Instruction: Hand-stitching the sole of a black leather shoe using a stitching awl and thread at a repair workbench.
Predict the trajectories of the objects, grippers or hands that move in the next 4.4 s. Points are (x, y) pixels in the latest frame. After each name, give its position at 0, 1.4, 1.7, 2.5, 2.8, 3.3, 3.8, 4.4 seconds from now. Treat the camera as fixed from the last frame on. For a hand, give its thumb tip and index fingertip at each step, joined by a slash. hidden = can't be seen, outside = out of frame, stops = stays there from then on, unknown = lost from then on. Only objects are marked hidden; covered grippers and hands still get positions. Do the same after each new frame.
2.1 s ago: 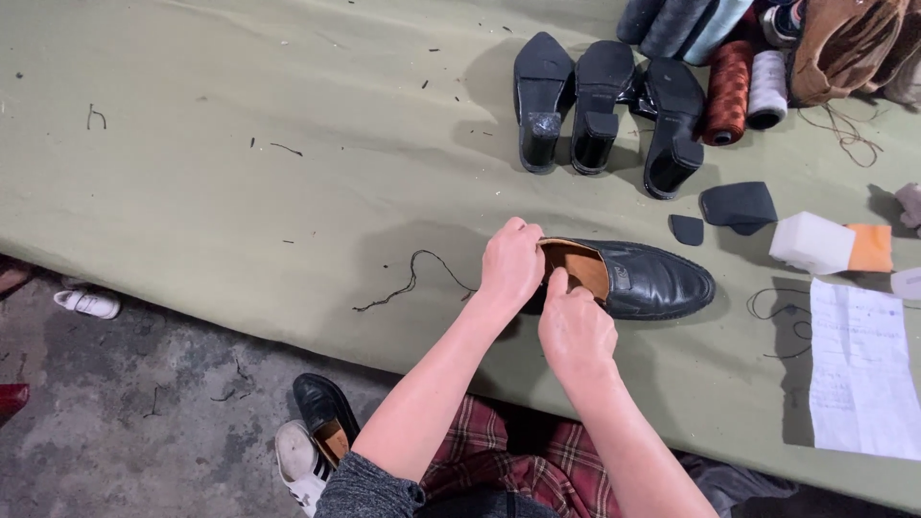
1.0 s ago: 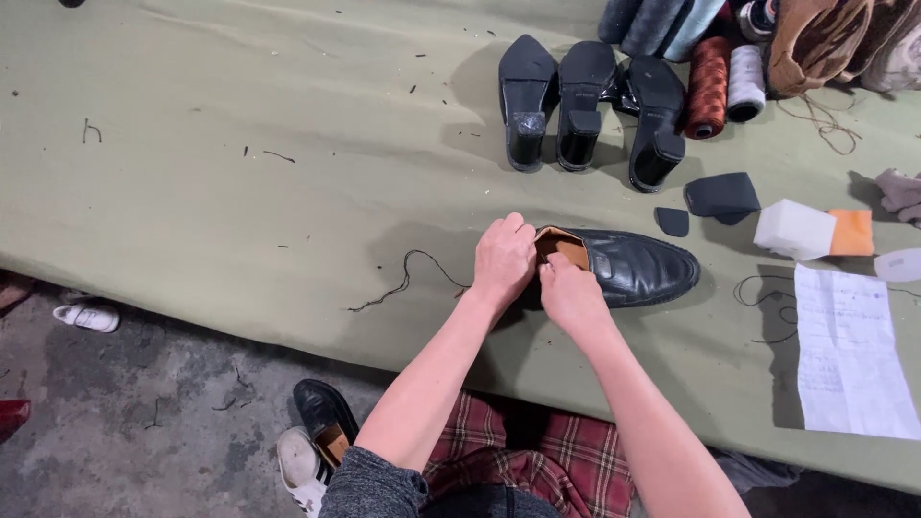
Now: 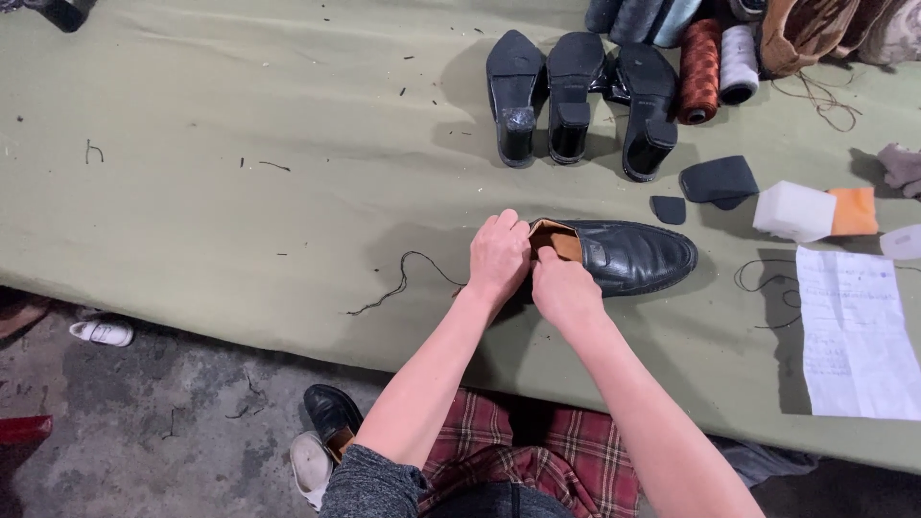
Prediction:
black leather loafer: (593, 259) (594, 257) (596, 258) (593, 282) stops
left hand: (520, 235)/(518, 245) (520, 236)/(515, 246) (525, 233)/(523, 242) (527, 293)/(523, 279) (524, 290)/(520, 269) (521, 284)/(528, 275) (516, 290)/(521, 295) (535, 314)/(529, 286)
right hand: (541, 268)/(544, 267) (536, 255)/(537, 252) (543, 274)/(543, 266) (547, 333)/(551, 309) (535, 337)/(533, 326) (534, 338)/(526, 332) (535, 339)/(529, 332) (543, 343)/(544, 330)

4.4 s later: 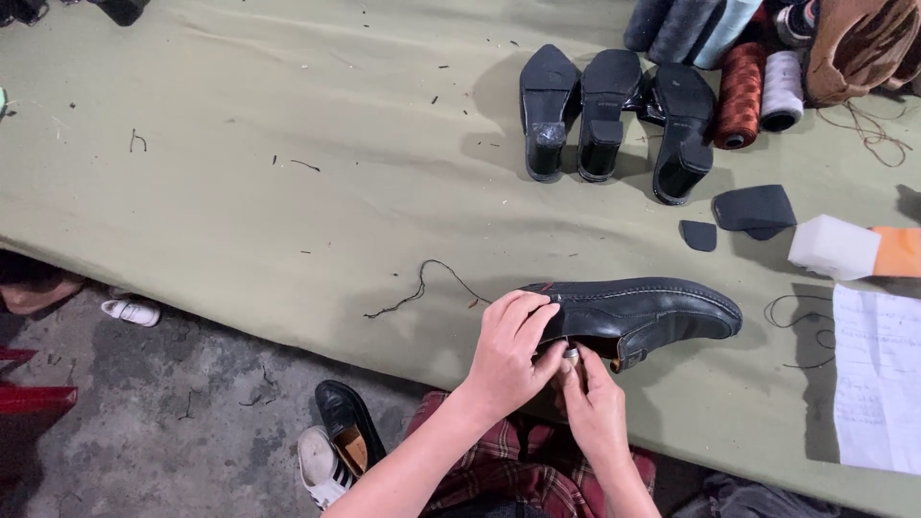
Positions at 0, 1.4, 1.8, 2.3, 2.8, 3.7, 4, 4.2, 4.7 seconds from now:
black leather loafer: (625, 315) (619, 279) (620, 279) (624, 298) (621, 315) stops
wooden-handled stitching awl: (571, 355) (567, 277) (559, 276) (562, 321) (561, 342) stops
black stitching thread: (427, 263) (427, 263) (427, 263) (427, 263) (427, 263) (430, 268) (434, 283) stops
left hand: (559, 336)/(555, 307) (537, 254)/(537, 255) (538, 255)/(537, 256) (542, 293)/(552, 280) (536, 303)/(540, 273) (539, 302)/(538, 314) (548, 274)/(553, 282) (533, 268)/(541, 280) (539, 291)/(545, 308)
right hand: (564, 364)/(565, 350) (561, 281)/(570, 282) (558, 285)/(566, 289) (554, 335)/(562, 318) (549, 349)/(560, 339) stops

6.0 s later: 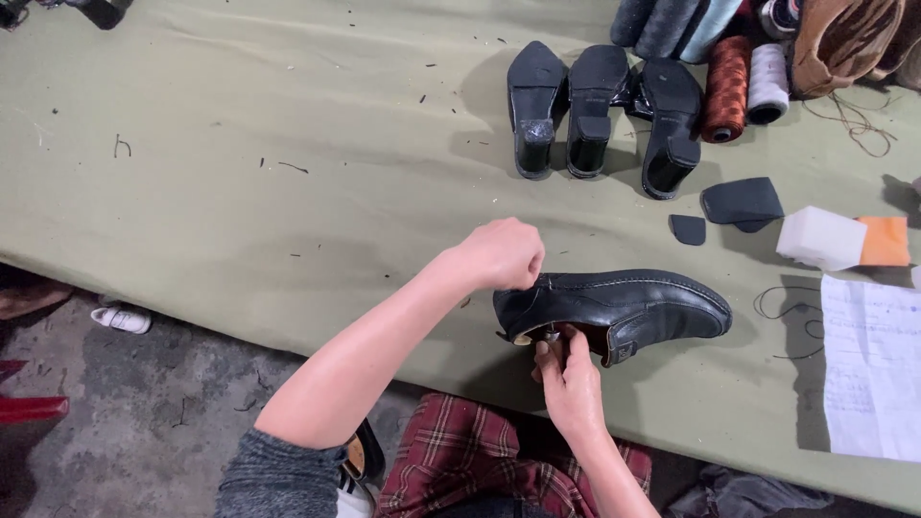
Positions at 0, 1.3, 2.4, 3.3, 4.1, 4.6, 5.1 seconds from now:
wooden-handled stitching awl: (553, 338) (553, 337) (564, 315) (559, 317) (560, 316) (558, 320) (566, 318)
black stitching thread: (530, 286) (483, 291) (429, 299) stops
left hand: (513, 265)/(521, 285) (537, 271)/(537, 275) (534, 284)/(530, 294) (536, 273)/(537, 271) (529, 272)/(537, 268) stops
right hand: (544, 344)/(552, 330) (543, 345)/(549, 338) (550, 326)/(578, 319) (574, 311)/(568, 352) (561, 321)/(559, 330) (560, 323)/(560, 341) (558, 332)/(578, 325)

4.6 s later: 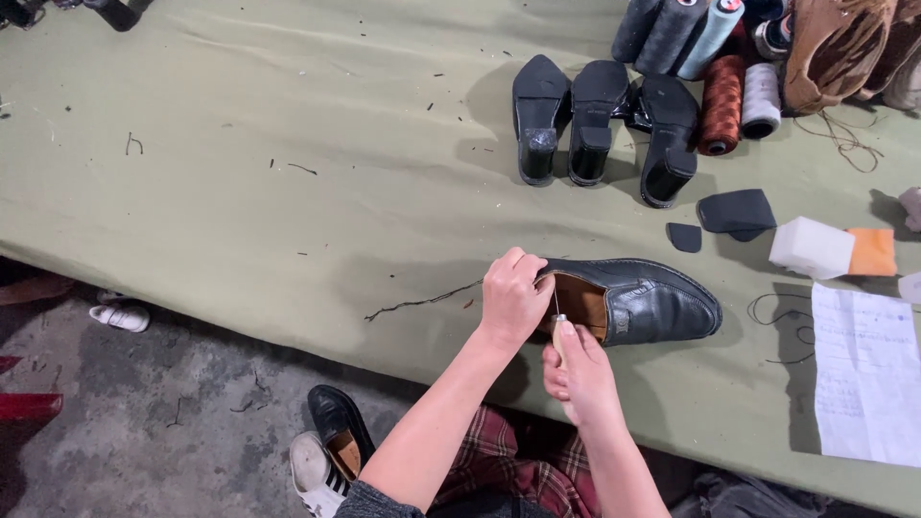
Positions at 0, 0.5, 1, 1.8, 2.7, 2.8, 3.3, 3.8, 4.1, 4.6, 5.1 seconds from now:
black leather loafer: (614, 298) (615, 298) (614, 300) (614, 304) (614, 290) (613, 292) (611, 291) (609, 278) (606, 270) (603, 267) (601, 265)
wooden-handled stitching awl: (560, 321) (568, 320) (563, 323) (561, 325) (572, 322) (567, 325) (573, 320) (572, 313) (565, 298) (557, 281) (558, 289)
left hand: (532, 274)/(540, 267) (532, 270)/(541, 267) (539, 271)/(543, 266) (532, 268)/(547, 261) (525, 268)/(537, 258) (526, 268)/(537, 259) (525, 271)/(539, 260) (526, 260)/(534, 252) (516, 259)/(527, 254) stops
right hand: (562, 324)/(561, 342) (559, 334)/(579, 327) (568, 325)/(553, 330) (567, 325)/(566, 346) (574, 346)/(584, 321) (571, 341)/(573, 332) (576, 343)/(583, 323) (578, 336)/(581, 313) (580, 326)/(578, 298) (568, 295)/(565, 285) (573, 307)/(581, 296)

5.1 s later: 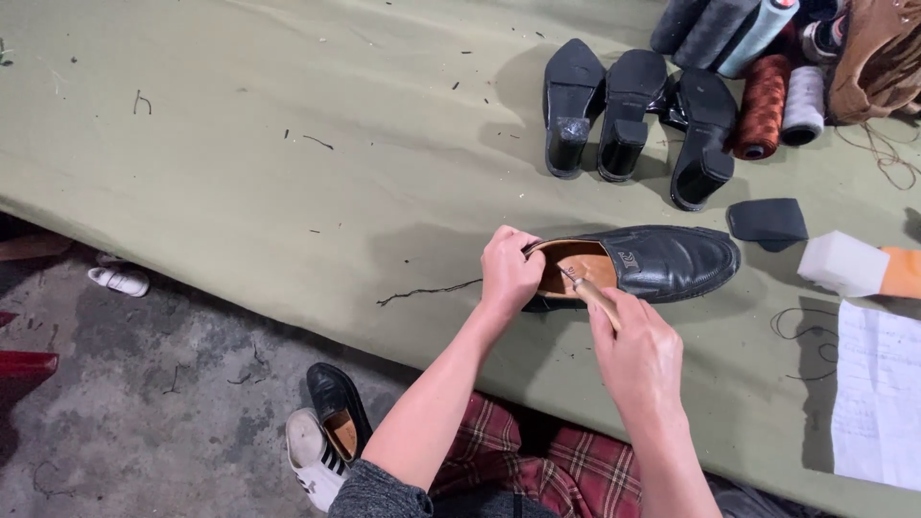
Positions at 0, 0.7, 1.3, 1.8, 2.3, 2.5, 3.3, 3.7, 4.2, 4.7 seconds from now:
black leather loafer: (626, 265) (642, 316) (640, 326) (643, 323) (636, 326) (643, 325) (640, 288) stops
wooden-handled stitching awl: (583, 288) (596, 371) (583, 384) (579, 386) (580, 385) (584, 384) (609, 311) (604, 305) (607, 303) (621, 303)
left hand: (537, 255)/(542, 247) (562, 315)/(576, 309) (559, 337)/(571, 332) (561, 351)/(550, 329) (538, 336)/(522, 303) (569, 339)/(565, 302) (545, 278)/(559, 258) (543, 268)/(552, 256) stops
right hand: (598, 307)/(606, 297) (596, 401)/(607, 370) (579, 414)/(591, 380) (577, 417)/(586, 385) (576, 416)/(588, 383) (577, 413)/(591, 378) (619, 333)/(630, 318) (611, 331)/(616, 307) (622, 330)/(620, 309) (632, 324)/(643, 310)

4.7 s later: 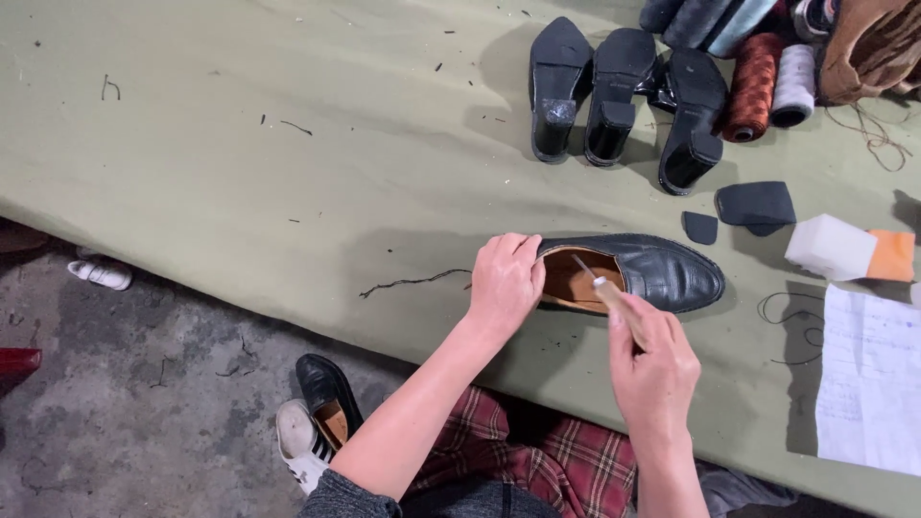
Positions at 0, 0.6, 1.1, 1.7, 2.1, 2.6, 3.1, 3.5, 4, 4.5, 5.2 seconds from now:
black leather loafer: (620, 272) (622, 273) (624, 291) (619, 310) (622, 309) (625, 312) (624, 311) (627, 308) (628, 304) (621, 267) (616, 270)
wooden-handled stitching awl: (606, 291) (621, 311) (638, 342) (623, 344) (622, 344) (619, 349) (619, 346) (619, 345) (617, 334) (587, 234) (612, 305)
left hand: (526, 254)/(536, 244) (530, 260)/(539, 242) (542, 302)/(544, 267) (559, 354)/(541, 305) (544, 305)/(543, 295) (536, 300)/(537, 302) (531, 296)/(536, 294) (529, 289)/(535, 305) (521, 289)/(532, 292) (527, 238)/(529, 243) (508, 242)/(512, 246)
right hand: (617, 312)/(628, 298) (651, 332)/(647, 314) (584, 358)/(604, 356) (574, 336)/(583, 325) (572, 336)/(581, 326) (572, 339)/(581, 330) (571, 337)/(581, 326) (571, 336)/(581, 324) (573, 330)/(581, 314) (586, 260)/(599, 247) (589, 307)/(591, 297)

